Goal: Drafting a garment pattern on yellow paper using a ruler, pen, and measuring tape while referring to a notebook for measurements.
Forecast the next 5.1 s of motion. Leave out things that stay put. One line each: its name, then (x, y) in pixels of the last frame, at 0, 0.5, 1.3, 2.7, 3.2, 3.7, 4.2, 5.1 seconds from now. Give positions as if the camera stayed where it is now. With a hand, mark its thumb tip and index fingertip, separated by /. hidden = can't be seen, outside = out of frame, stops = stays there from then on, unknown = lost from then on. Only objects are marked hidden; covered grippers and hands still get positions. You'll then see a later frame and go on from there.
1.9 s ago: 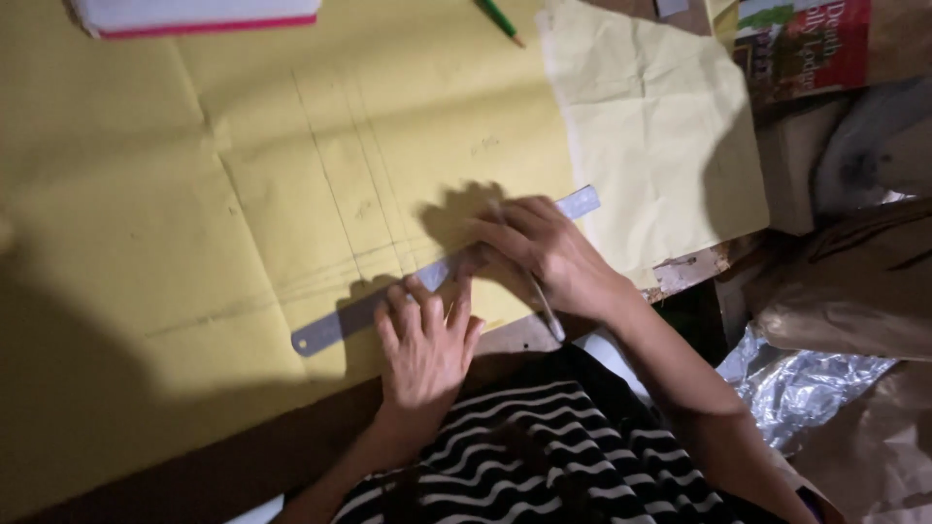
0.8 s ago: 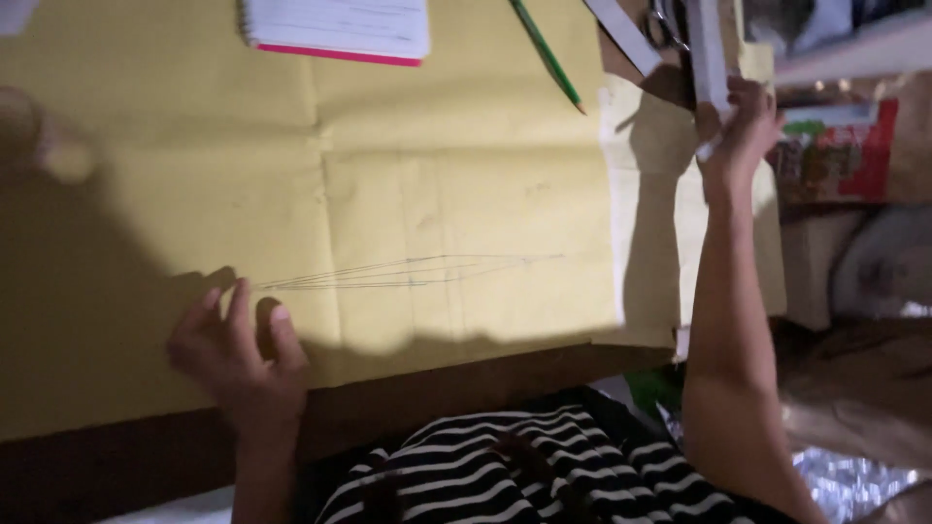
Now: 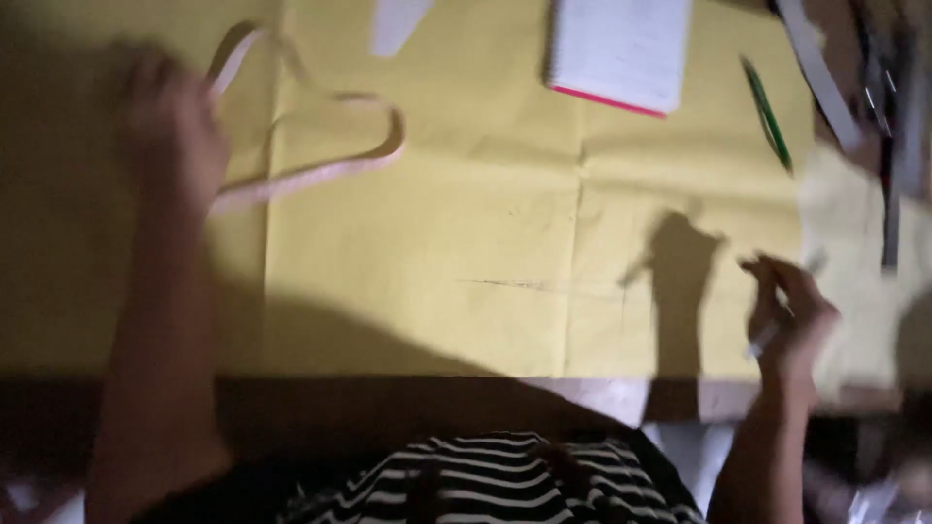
silver pen: (782, 309) (563, 410) (605, 420) (635, 386) (637, 385) (631, 397) (632, 410) (607, 403)
pink measuring tape: (313, 175) (394, 256) (536, 397) (538, 396) (538, 396) (530, 398) (525, 403) (476, 393)
white paper scrap: (398, 22) (398, 22) hidden hidden hidden hidden hidden outside
left hand: (192, 104)/(196, 94) (510, 356)/(510, 353) (611, 311)/(611, 310) (602, 322)/(631, 309) (599, 322)/(629, 308) (600, 323)/(617, 308) (630, 333)/(622, 310) (453, 75)/(440, 19)
right hand: (759, 259)/(755, 256) (527, 376)/(541, 322) (616, 379)/(618, 376) (626, 356)/(630, 337) (628, 355)/(632, 336) (622, 365)/(625, 353) (622, 377)/(627, 364) (594, 367)/(585, 344)

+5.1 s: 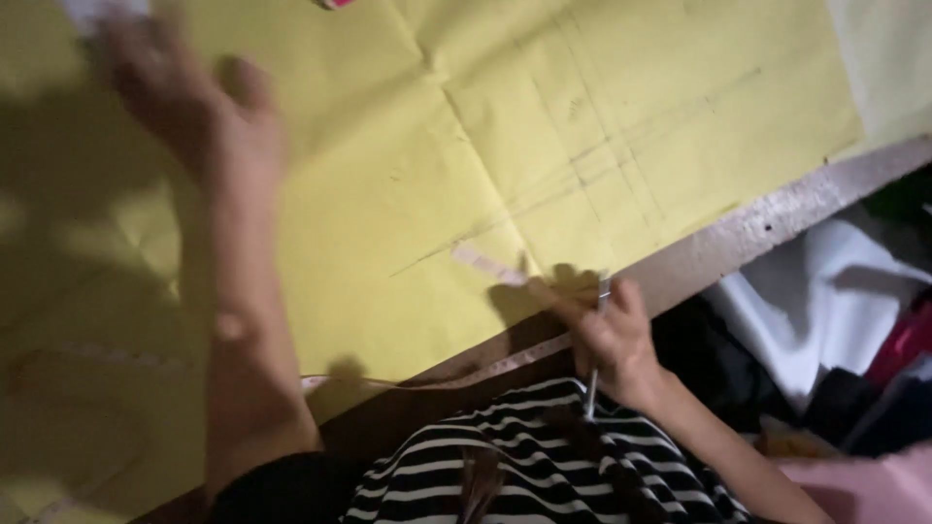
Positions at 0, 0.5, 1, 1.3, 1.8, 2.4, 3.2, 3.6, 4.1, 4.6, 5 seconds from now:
silver pen: (596, 346) (580, 339) (867, 294) hidden hidden hidden (728, 272) (658, 303) (611, 365) (587, 327) (628, 334)
pink measuring tape: (481, 373) (454, 386) (494, 369) (494, 369) (494, 369) (494, 369) (494, 369) (494, 369) (494, 369) (509, 356) (539, 351)
white paper scrap: (99, 15) outside (780, 268) (804, 187) (814, 181) (831, 181) (673, 247) (624, 260) stops
left hand: (258, 72)/(183, 29) (214, 64)/(203, 52) (642, 282)/(672, 246) (638, 244)/(660, 222) (627, 241)/(664, 226) (628, 233)/(669, 224) (588, 245)/(660, 196) (591, 241)/(663, 200) (514, 248)/(537, 225) (477, 269)/(503, 256) (534, 228)/(555, 203)
right hand: (565, 314)/(548, 289) (524, 303)/(535, 264) (846, 229)/(838, 211) (918, 180)/(924, 184) (898, 164)/(897, 175) (910, 148)/(903, 169) (690, 247)/(742, 214) (621, 271)/(668, 289) (570, 316)/(592, 334) (561, 315)/(554, 295) (610, 304)/(620, 309)

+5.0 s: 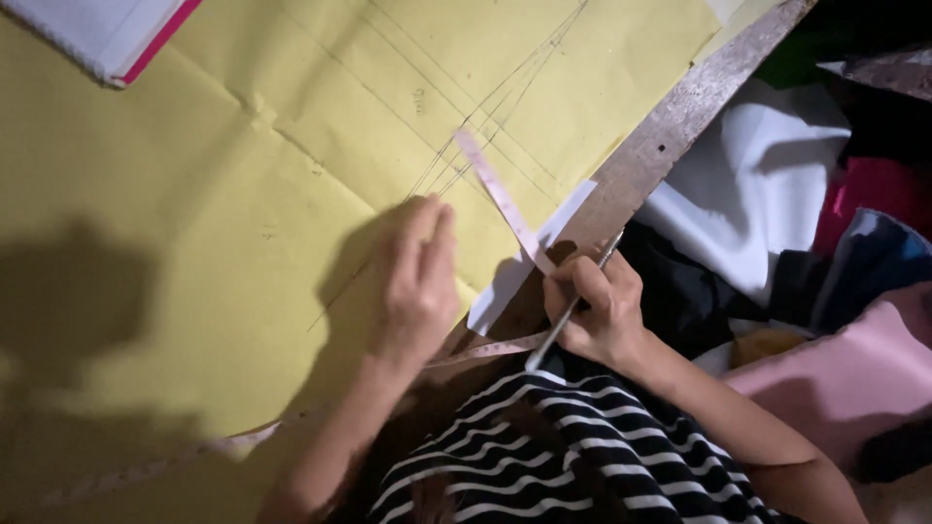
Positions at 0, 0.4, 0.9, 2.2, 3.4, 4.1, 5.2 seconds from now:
silver pen: (574, 303) (574, 289) (564, 285) (563, 294) (562, 295) (488, 232) (486, 233)
pink measuring tape: (495, 348) (502, 341) (509, 333) (514, 332) (508, 342) (416, 151) (420, 148)
left hand: (442, 233)/(450, 202) (484, 254)/(492, 213) (488, 249)/(492, 205) (521, 224)/(494, 204) (512, 245)/(515, 228) (296, 62)/(305, 32) (282, 29)/(279, 2)
right hand: (547, 278)/(557, 281) (537, 280)/(552, 272) (541, 269)/(523, 246) (546, 273)/(532, 252) (543, 283)/(534, 265) (497, 227)/(457, 182) (482, 213)/(463, 177)

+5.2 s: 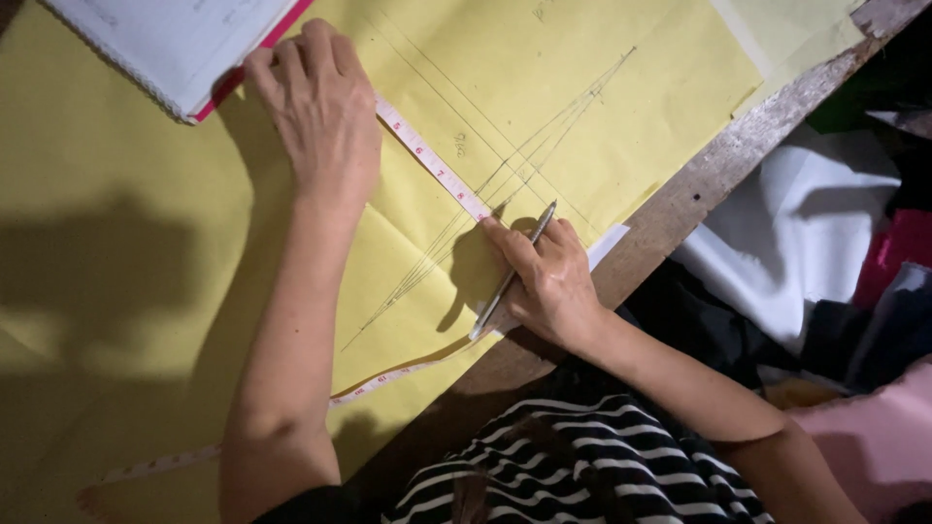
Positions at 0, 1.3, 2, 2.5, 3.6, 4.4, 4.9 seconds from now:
silver pen: (513, 271) (513, 269) (513, 268) (514, 266) (511, 263) (505, 263) (477, 216)
pink measuring tape: (454, 188) (455, 189) (453, 188) (455, 186) (454, 186) (444, 179) (413, 156)
left hand: (334, 72)/(333, 49) (303, 61)/(310, 29) (287, 41)/(288, 7) (280, 45)/(298, 26) (283, 35)/(282, 1) (279, 34)/(283, 21) (303, 63)/(285, 25)
right hand: (510, 250)/(494, 218) (500, 251)/(491, 214) (502, 248)/(489, 214) (503, 241)/(490, 209) (498, 242)/(487, 206) (510, 232)/(486, 207) (460, 197)/(451, 195)

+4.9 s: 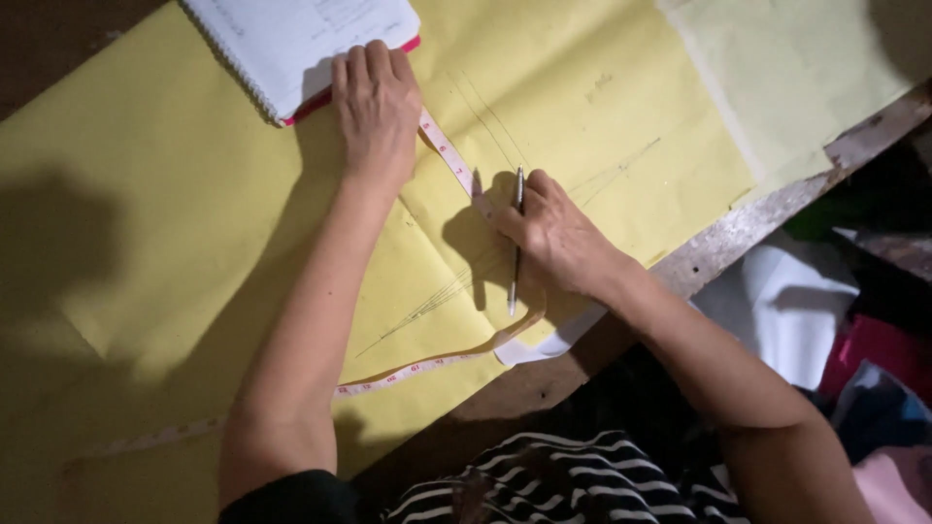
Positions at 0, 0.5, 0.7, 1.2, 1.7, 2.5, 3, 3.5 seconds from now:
silver pen: (515, 240) (511, 227) (513, 216) (479, 180) (465, 167) (455, 159) (467, 159) (546, 210)
pink measuring tape: (466, 180) (469, 182) (467, 181) (513, 253) (513, 249) (516, 249) (514, 248) (504, 230)
left hand: (384, 88)/(381, 55) (386, 90)/(385, 55) (389, 90)/(385, 58) (385, 78)/(382, 55) (384, 79)/(381, 56) (382, 79)/(381, 58) (392, 83)/(385, 50) (384, 87)/(395, 76)
right hand: (503, 221)/(497, 217) (519, 224)/(502, 216) (519, 213)/(485, 190) (513, 207)/(443, 148) (499, 206)/(416, 118) (491, 177)/(421, 116) (494, 182)/(424, 135) (520, 206)/(520, 198)

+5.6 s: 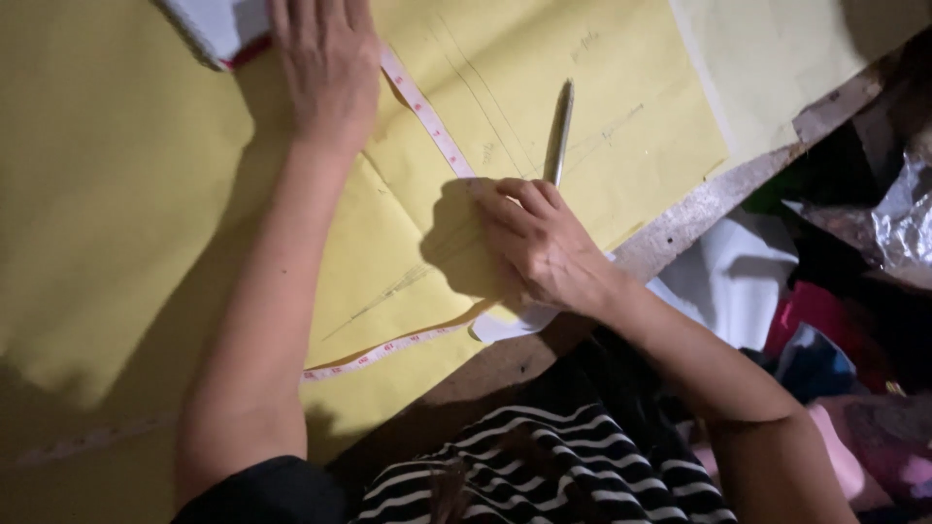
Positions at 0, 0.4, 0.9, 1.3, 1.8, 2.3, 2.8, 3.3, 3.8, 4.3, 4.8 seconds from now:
silver pen: (561, 146) (561, 146) (561, 146) (561, 146) (561, 146) (561, 146) (561, 146) (549, 88) (533, 16) outside (439, 6)
pink measuring tape: (460, 169) (436, 136) (418, 110) (487, 215) (484, 215) (480, 210) (489, 216) (475, 198) (476, 193) (468, 188) (469, 188)
left hand: (345, 12)/outside (359, 25)/outside (355, 31)/outside (348, 31)/(348, 0) (347, 35)/outside (338, 18)/(338, 1) (351, 22)/(351, 10) (336, 15)/(345, 15) (341, 19)/(352, 13) (343, 28)/(346, 7) (340, 31)/(346, 9)
right hand: (495, 240)/(484, 214) (476, 185)/(446, 177) (475, 186)/(410, 124) (449, 139)/(408, 122) (440, 137)/(412, 120) (445, 142)/(402, 109) (437, 145)/(405, 111) (533, 123)/(543, 92) (499, 3)/outside (397, 3)/(410, 16) (391, 5)/(412, 19)

